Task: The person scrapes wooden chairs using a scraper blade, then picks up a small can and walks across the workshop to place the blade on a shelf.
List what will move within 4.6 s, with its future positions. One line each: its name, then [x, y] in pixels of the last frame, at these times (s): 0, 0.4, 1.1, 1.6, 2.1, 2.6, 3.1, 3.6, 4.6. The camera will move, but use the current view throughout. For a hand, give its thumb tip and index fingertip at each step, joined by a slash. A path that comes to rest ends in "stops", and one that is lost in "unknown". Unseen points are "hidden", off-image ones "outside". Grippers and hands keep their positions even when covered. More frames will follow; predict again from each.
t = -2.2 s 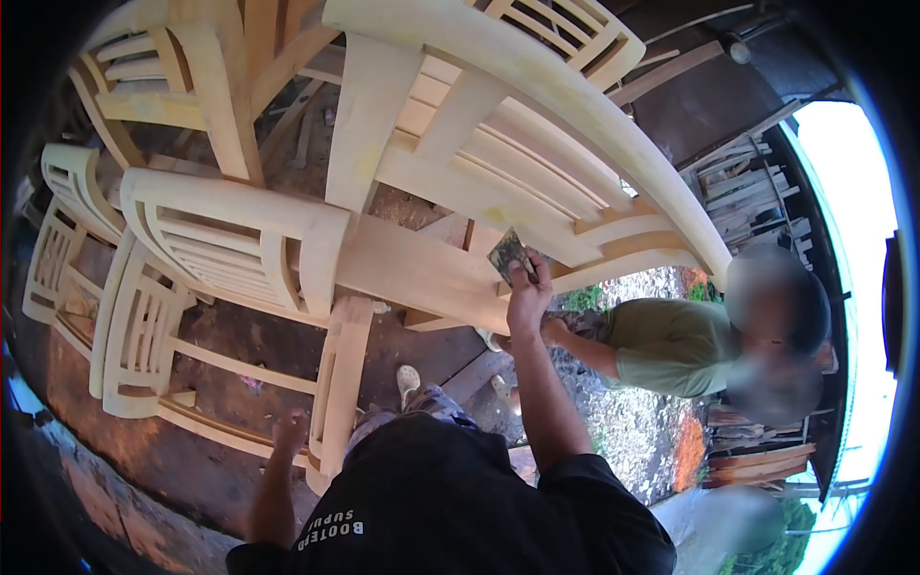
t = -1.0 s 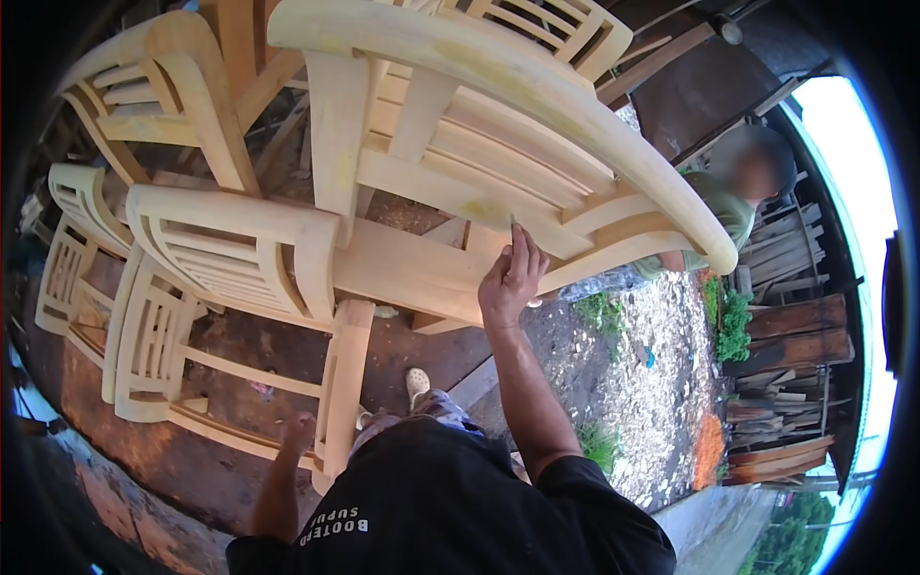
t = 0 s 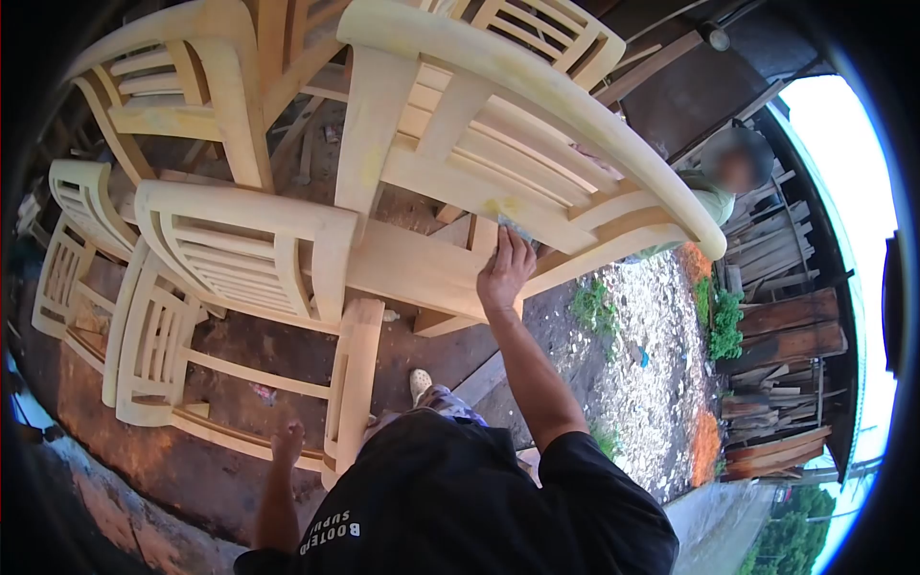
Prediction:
putty-stained metal scraper blade: [513, 230] [527, 223] [483, 232] [509, 216] [504, 224] [527, 224] [521, 231] [508, 226] [475, 216]
right hand: [500, 252]/[506, 227] [517, 235]/[532, 215] [480, 237]/[489, 214] [490, 229]/[503, 205] [484, 244]/[490, 217] [517, 235]/[535, 218] [511, 240]/[527, 223] [504, 234]/[515, 220] [463, 226]/[477, 207]

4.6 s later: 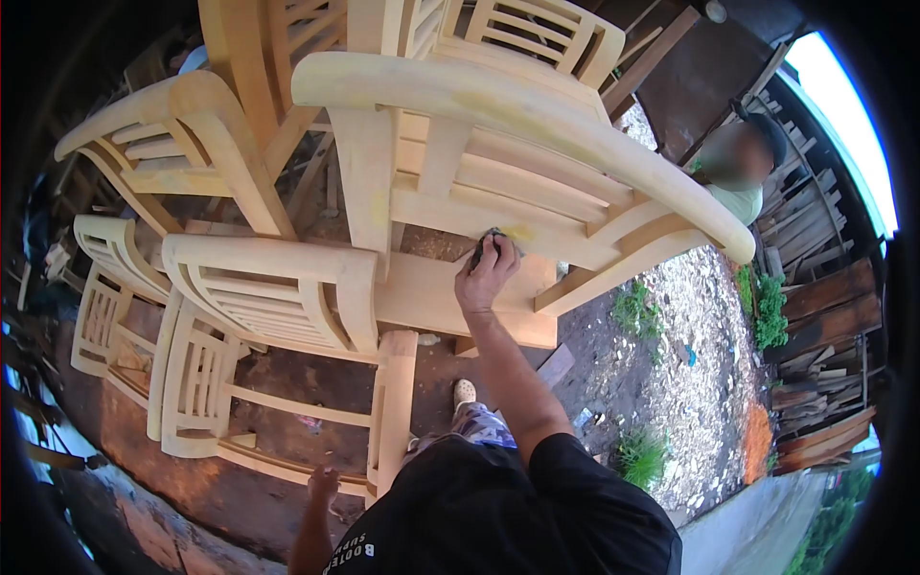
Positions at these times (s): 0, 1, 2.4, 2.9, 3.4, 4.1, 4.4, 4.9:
putty-stained metal scraper blade: [489, 246] [508, 255] [497, 246] [509, 271] [520, 260] [504, 261] stops
right hand: [478, 257]/[489, 236] [499, 256]/[512, 247] [483, 258]/[494, 234] [508, 293]/[503, 270] [513, 266]/[521, 255] [502, 268]/[507, 260] [509, 253]/[513, 246] [515, 251]/[514, 250]

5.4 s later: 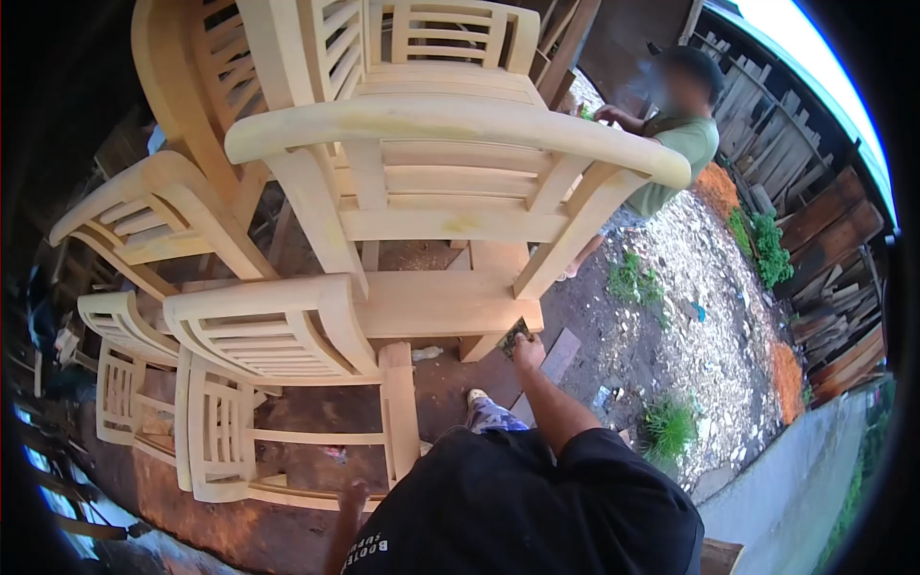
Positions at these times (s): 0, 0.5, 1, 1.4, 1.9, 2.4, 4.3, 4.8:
putty-stained metal scraper blade: [515, 338] [551, 360] [555, 360] [549, 364] [550, 368] [557, 364] hidden [536, 297]
left hand: [367, 486]/[369, 482] [381, 493]/[382, 493] [454, 486]/[455, 490] [468, 504]/[464, 508] [453, 450]/[450, 454] [453, 400]/[450, 403] [442, 449]/[440, 448] [425, 452]/[423, 453]
right hand: [518, 335]/[525, 335] [550, 361]/[554, 360] [558, 351]/[558, 348] [549, 354]/[548, 352] [549, 355]/[548, 352] [557, 354]/[556, 349] [532, 349]/[532, 349] [559, 287]/[536, 268]

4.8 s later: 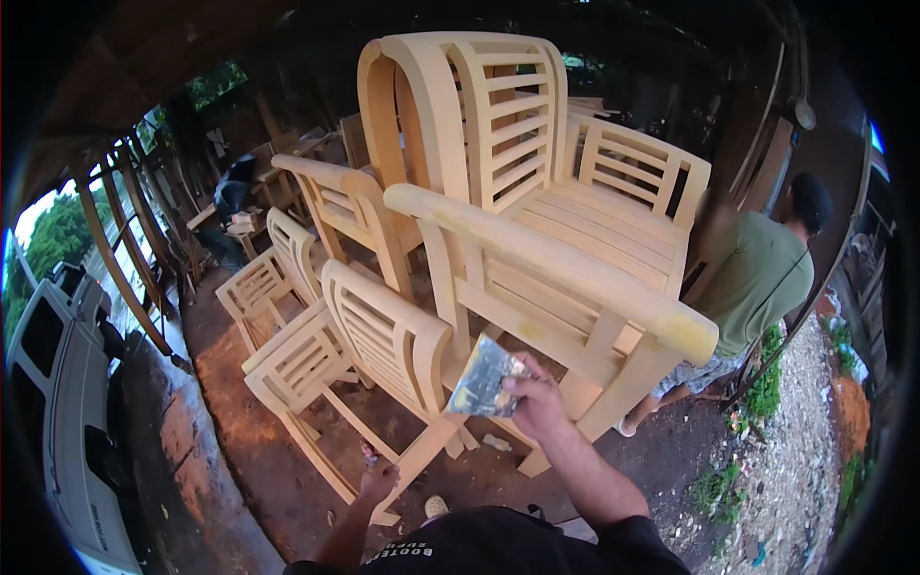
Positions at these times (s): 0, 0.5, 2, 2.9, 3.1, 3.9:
putty-stained metal scraper blade: [487, 379] [472, 262] [440, 37] [441, 31] [439, 33] [439, 51]
left hand: [396, 468]/[397, 470] [357, 362]/[362, 361] [438, 103]/[415, 95] stops
right hand: [509, 385]/[503, 363] [495, 268]/[496, 243] [452, 42]/[440, 39] [452, 26]/[440, 27] [448, 30]/[439, 32] [459, 58]/[440, 48]

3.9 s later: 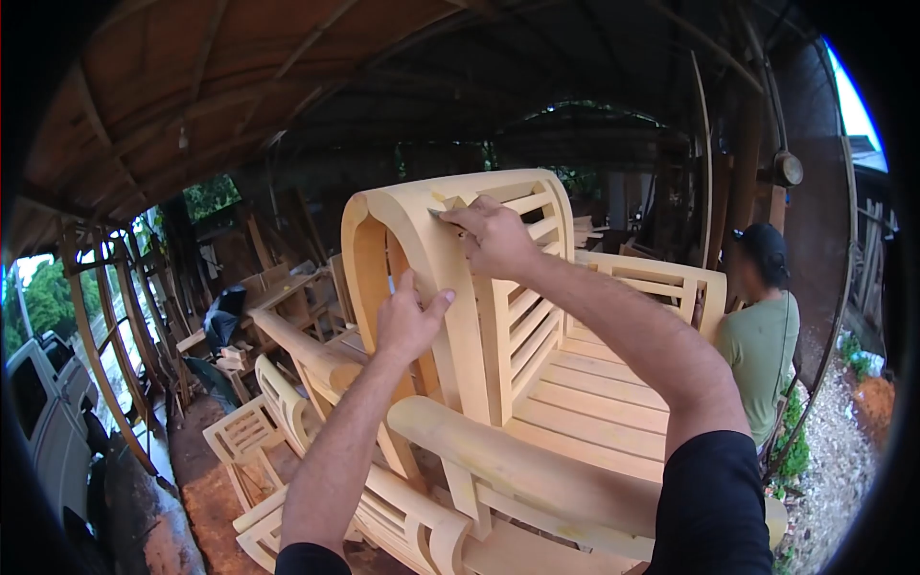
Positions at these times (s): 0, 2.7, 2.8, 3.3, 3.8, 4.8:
putty-stained metal scraper blade: [447, 218] outside outside outside outside outside
left hand: [451, 295]/[418, 276] outside outside unknown
right hand: [473, 228]/[449, 214] outside outside outside outside outside

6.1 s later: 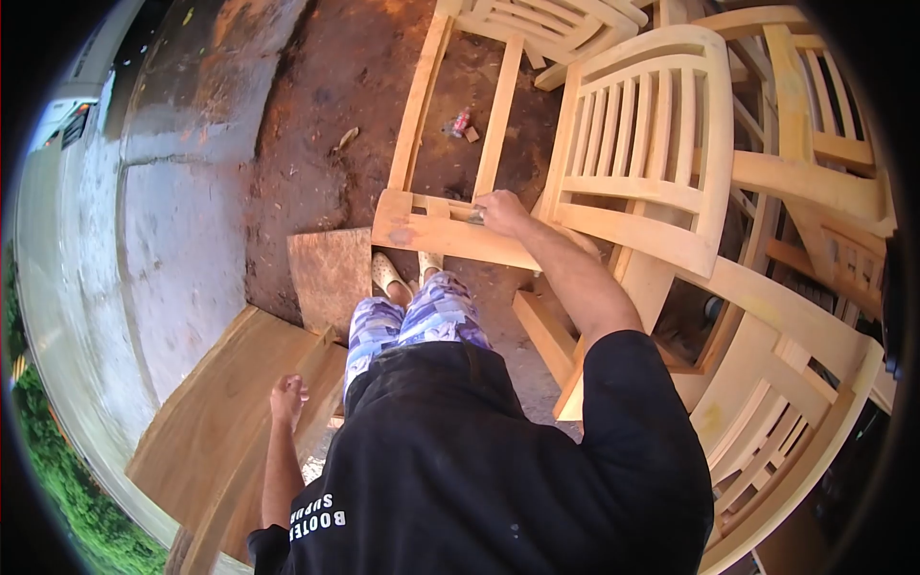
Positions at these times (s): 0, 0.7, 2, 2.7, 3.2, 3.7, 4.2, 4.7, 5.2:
putty-stained metal scraper blade: [476, 214] [536, 176] [328, 43] outside outside outside hidden hidden hidden
left hand: [297, 377]/[300, 378] [285, 374]/[288, 375] [126, 168]/[129, 180] outside outside unknown
right hand: [486, 212]/[478, 208] [546, 169]/[545, 171] [340, 34]/[354, 36] outside outside outside unknown

